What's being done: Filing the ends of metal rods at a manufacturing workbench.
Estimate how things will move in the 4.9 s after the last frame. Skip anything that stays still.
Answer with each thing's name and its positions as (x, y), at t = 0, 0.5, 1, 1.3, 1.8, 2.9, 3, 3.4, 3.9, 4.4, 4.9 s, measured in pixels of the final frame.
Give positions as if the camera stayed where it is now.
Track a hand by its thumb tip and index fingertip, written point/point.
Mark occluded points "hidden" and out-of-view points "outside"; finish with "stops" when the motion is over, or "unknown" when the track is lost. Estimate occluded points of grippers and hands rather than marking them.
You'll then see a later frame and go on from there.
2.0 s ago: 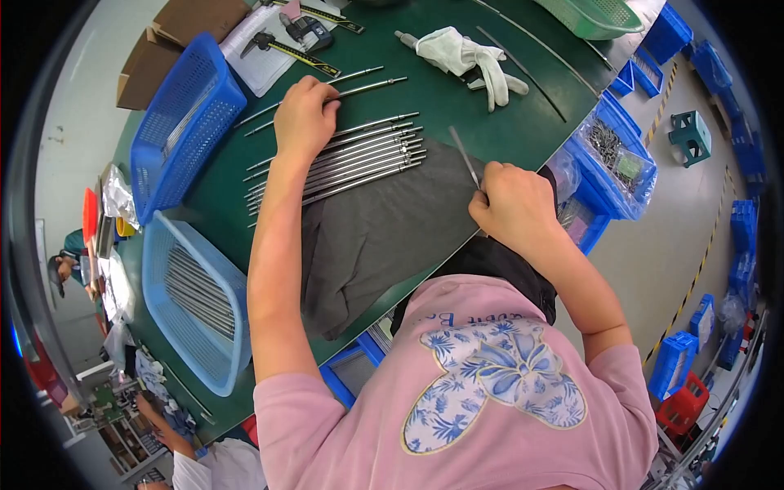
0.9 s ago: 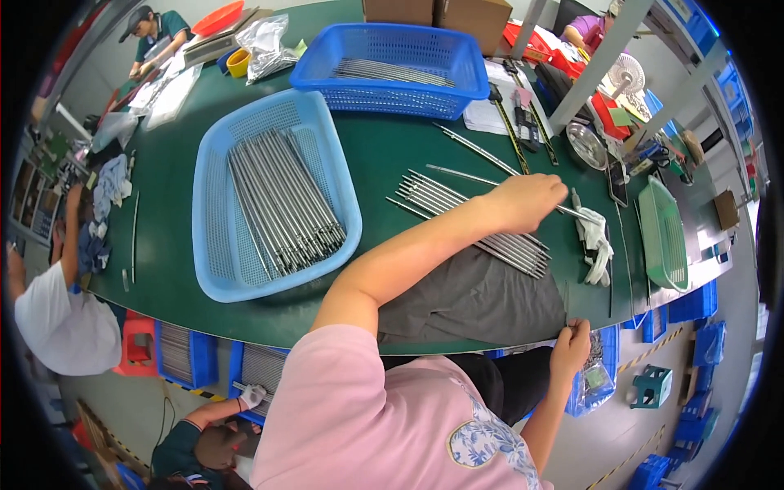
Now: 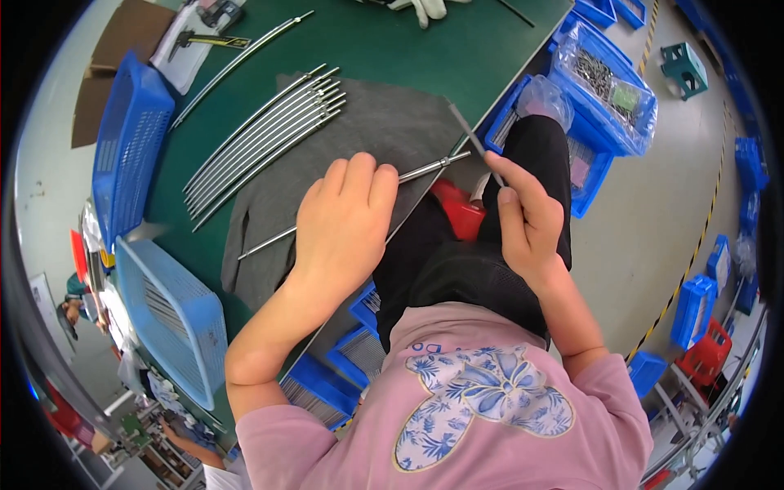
steel rod with collar: (353, 200) (355, 206) (354, 201) (354, 201) (351, 200) (382, 143) (381, 142) (385, 126) (341, 207) (349, 202) (349, 201)
small flat metal file: (475, 142) (471, 149) (452, 158) (449, 162) (440, 138) hidden hidden hidden (457, 131) stops
left hand: (371, 205)/(384, 184) (420, 186)/(415, 176) (408, 170)/(407, 164) (409, 169)/(410, 161) (416, 168)/(410, 169) (490, 130)/(487, 114) (488, 128)/(483, 112) (490, 127)/(485, 111) (431, 165)/(420, 168) (424, 169)/(418, 170) (422, 165)/(412, 166)
right hand: (507, 188)/(492, 153) (503, 206)/(485, 167) (483, 221)/(466, 178) (481, 234)/(461, 184) (466, 223)/(442, 162) (543, 149)/(522, 114) (540, 185)/(515, 152) (548, 122)/(520, 84) (486, 203)/(459, 154) (474, 201)/(451, 157) (472, 200)/(452, 158)

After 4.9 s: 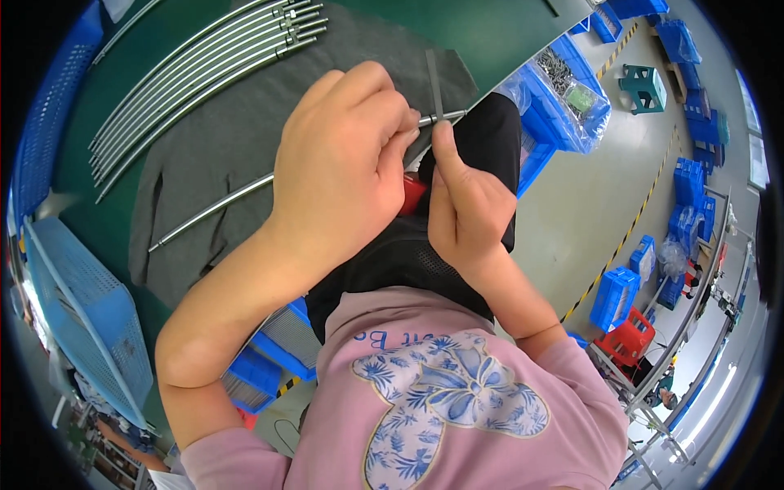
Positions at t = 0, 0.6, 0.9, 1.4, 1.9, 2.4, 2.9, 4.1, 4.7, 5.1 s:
steel rod with collar: (303, 164) (305, 169) (308, 170) (309, 172) (313, 178) (312, 180) (314, 181) (313, 177) stops
small flat metal file: (436, 94) (432, 126) (455, 155) (431, 145) (430, 153) (428, 157) (427, 154) (420, 119) (425, 142) (482, 168)
left hand: (400, 130)/(393, 130) (393, 133)/(392, 130) (395, 148)/(399, 139) (392, 149)/(400, 140) (394, 144)/(397, 139) (392, 151)/(398, 144) (392, 157)/(401, 148) (387, 150)/(395, 145) stops
right hand: (439, 177)/(431, 128) (443, 207)/(436, 160) (460, 225)/(464, 180) (445, 225)/(443, 175) (431, 224)/(429, 174) (429, 221)/(423, 178) (421, 214)/(417, 171) (433, 204)/(424, 157) (442, 226)/(433, 175) (459, 223)/(461, 189)

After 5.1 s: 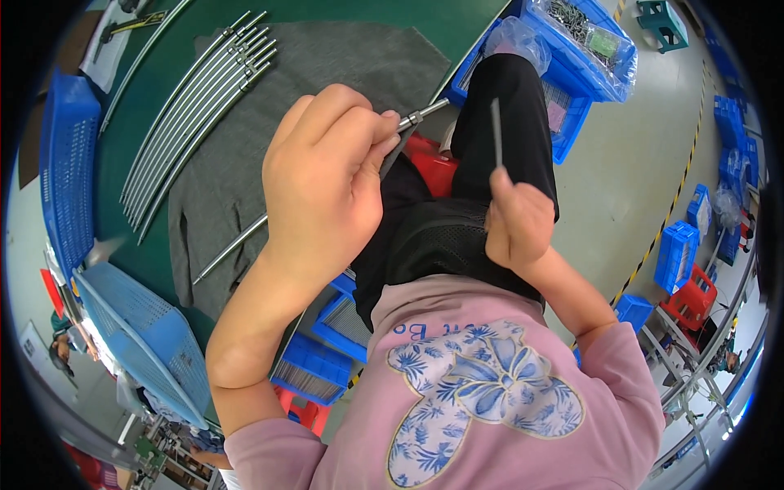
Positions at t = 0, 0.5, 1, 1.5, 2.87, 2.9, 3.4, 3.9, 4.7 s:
small flat metal file: (497, 138) (471, 91) (425, 28) (429, 44) (431, 109) (430, 107) (438, 111) (421, 117) (414, 91)
white work glove: hidden outside (422, 20) (424, 31) (485, 14) stops
left hand: (387, 144)/(383, 135) (397, 148)/(399, 139) (390, 135)/(381, 130) (388, 134)/(381, 130) (391, 134)/(389, 127) (393, 136)/(389, 129) (376, 141)/(383, 127) (392, 144)/(393, 129) (400, 140)/(400, 140)
right hand: (487, 200)/(477, 166) outside (414, 120)/(416, 103) (423, 99)/(430, 101) (472, 175)/(462, 132) (469, 175)/(456, 133) (476, 177)/(468, 134) (462, 196)/(442, 140) (470, 192)/(432, 121)

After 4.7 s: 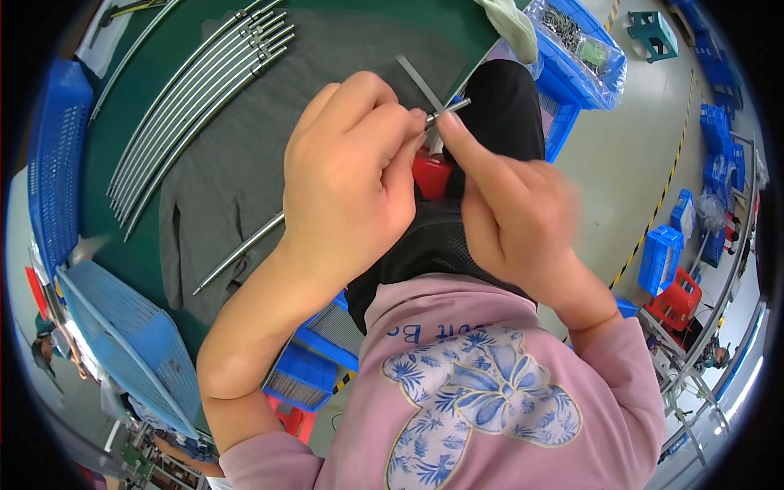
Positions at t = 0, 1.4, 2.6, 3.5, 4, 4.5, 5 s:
small flat metal file: (424, 89) (448, 142) (423, 92) (442, 130) (436, 119) (444, 126) (448, 133)
right hand: (472, 190)/(444, 118) (454, 191)/(436, 157) (463, 175)/(433, 125) (445, 173)/(429, 143) (449, 168)/(428, 140) (454, 173)/(434, 140) (456, 184)/(438, 149)

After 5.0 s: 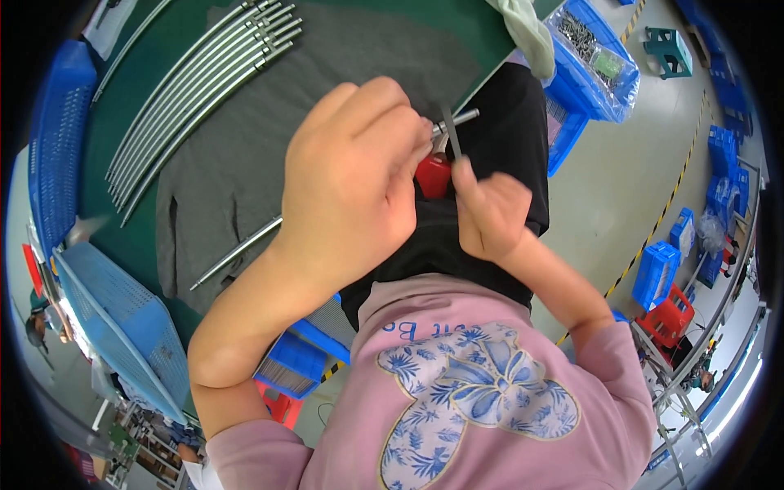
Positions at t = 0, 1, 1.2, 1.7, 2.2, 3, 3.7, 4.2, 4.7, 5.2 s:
steel rod with collar: (327, 191) (325, 189) (326, 191) (323, 187) (324, 183) (319, 185) (316, 191) (193, 101) (242, 160) (303, 159)
small flat metal file: (453, 135) (441, 137) (435, 131) (432, 142) (477, 128) (564, 6) (509, 41) outside (526, 56) (480, 36)
white work glove: (523, 29) (523, 29) (523, 29) (523, 29) (523, 29) (523, 29) (421, 42) outside stops
left hand: (407, 147)/(413, 142) (405, 142)/(406, 138) (404, 148)/(403, 147) (399, 146)/(395, 148) (397, 146)/(403, 130) (405, 141)/(410, 127) (407, 134)/(408, 129) (250, 113)/(239, 80) (78, 246)/(85, 217) (287, 220)/(284, 186)
right hand: (458, 188)/(442, 152) (454, 203)/(434, 160) (442, 189)/(424, 151) (439, 176)/(423, 154) (470, 207)/(473, 161) (530, 2)/outside (464, 69)/(480, 84) (516, 15)/outside (492, 120)/(459, 128) (435, 100)/(428, 102)

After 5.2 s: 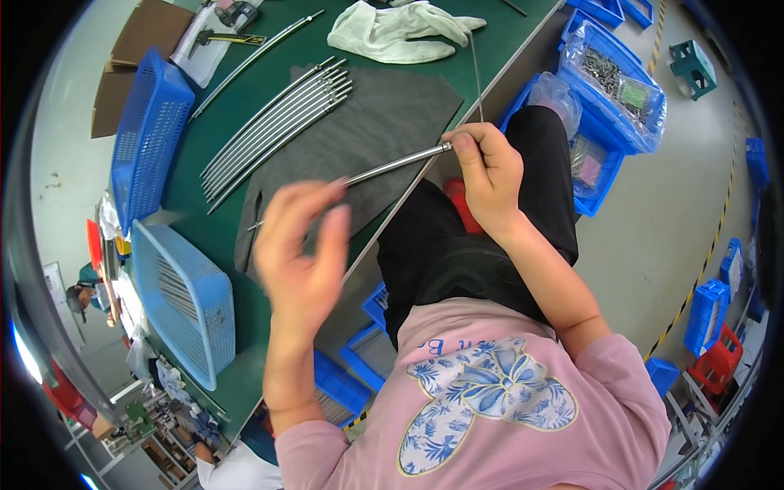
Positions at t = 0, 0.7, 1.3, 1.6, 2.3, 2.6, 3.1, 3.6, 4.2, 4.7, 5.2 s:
steel rod with collar: (358, 179) (363, 203) (365, 203) (364, 204) (364, 205) (366, 209) stops
small flat metal file: (478, 83) (462, 142) (447, 147) (453, 145) (439, 129) (453, 147) (452, 136) (446, 128) (471, 173) (469, 163) (477, 165)
left hand: (341, 214)/(341, 188) (420, 171)/(421, 157) (419, 168)/(423, 154) unknown
right hand: (451, 136)/(448, 139) (485, 213)/(472, 158) (483, 222)/(463, 173) (482, 211)/(460, 168) (485, 211)/(449, 158) (488, 218)/(456, 172) (484, 213)/(455, 165) (485, 213)/(453, 162) (488, 221)/(461, 175) (474, 211)/(454, 171) (474, 198)/(453, 167)

